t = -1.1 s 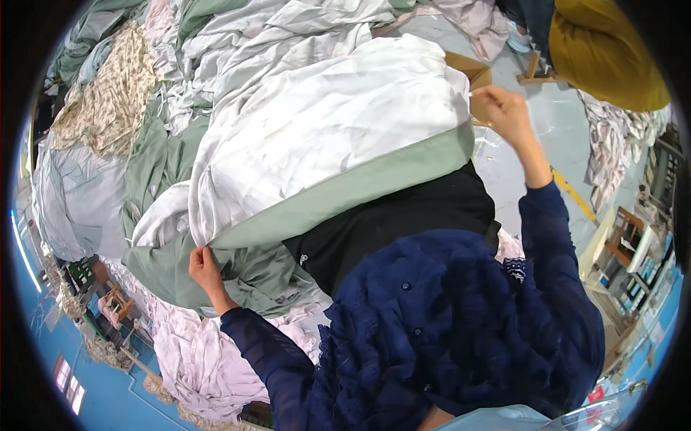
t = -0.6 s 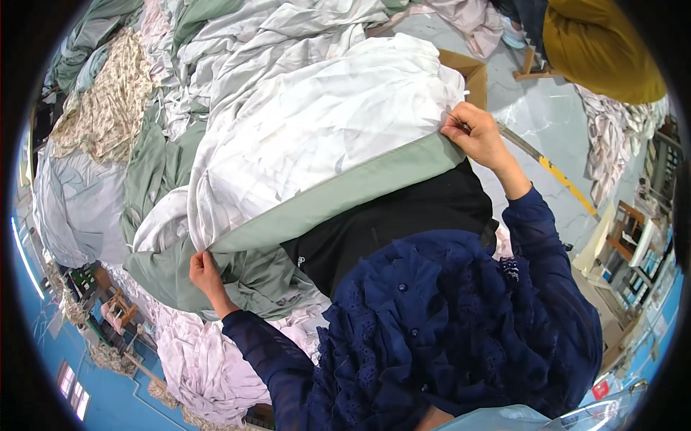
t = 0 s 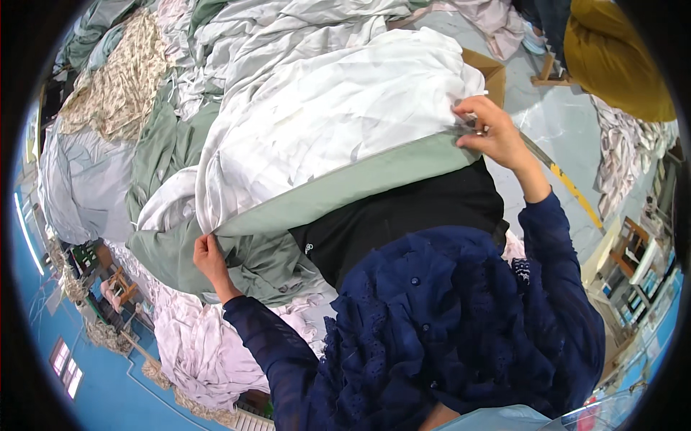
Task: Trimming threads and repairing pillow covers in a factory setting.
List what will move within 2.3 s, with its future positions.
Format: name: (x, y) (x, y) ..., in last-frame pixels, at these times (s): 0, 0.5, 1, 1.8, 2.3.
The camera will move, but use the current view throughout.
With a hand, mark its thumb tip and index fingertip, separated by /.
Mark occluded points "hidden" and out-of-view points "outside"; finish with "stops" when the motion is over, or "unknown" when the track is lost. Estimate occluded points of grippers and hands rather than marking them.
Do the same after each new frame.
white and green pillow cover: (337, 134) (341, 132) (342, 136) (310, 154) (311, 163)
small black thread snips: (479, 131) (505, 144) (503, 151) (530, 136) (585, 113)
left hand: (209, 234)/(211, 236) (210, 248)/(210, 247) (211, 251)/(209, 249) (216, 256)/(211, 257) (222, 261)/(218, 261)
right hand: (470, 130)/(471, 107) (497, 140)/(503, 137) (498, 148)/(503, 146) (528, 133)/(528, 127) (571, 107)/(567, 100)

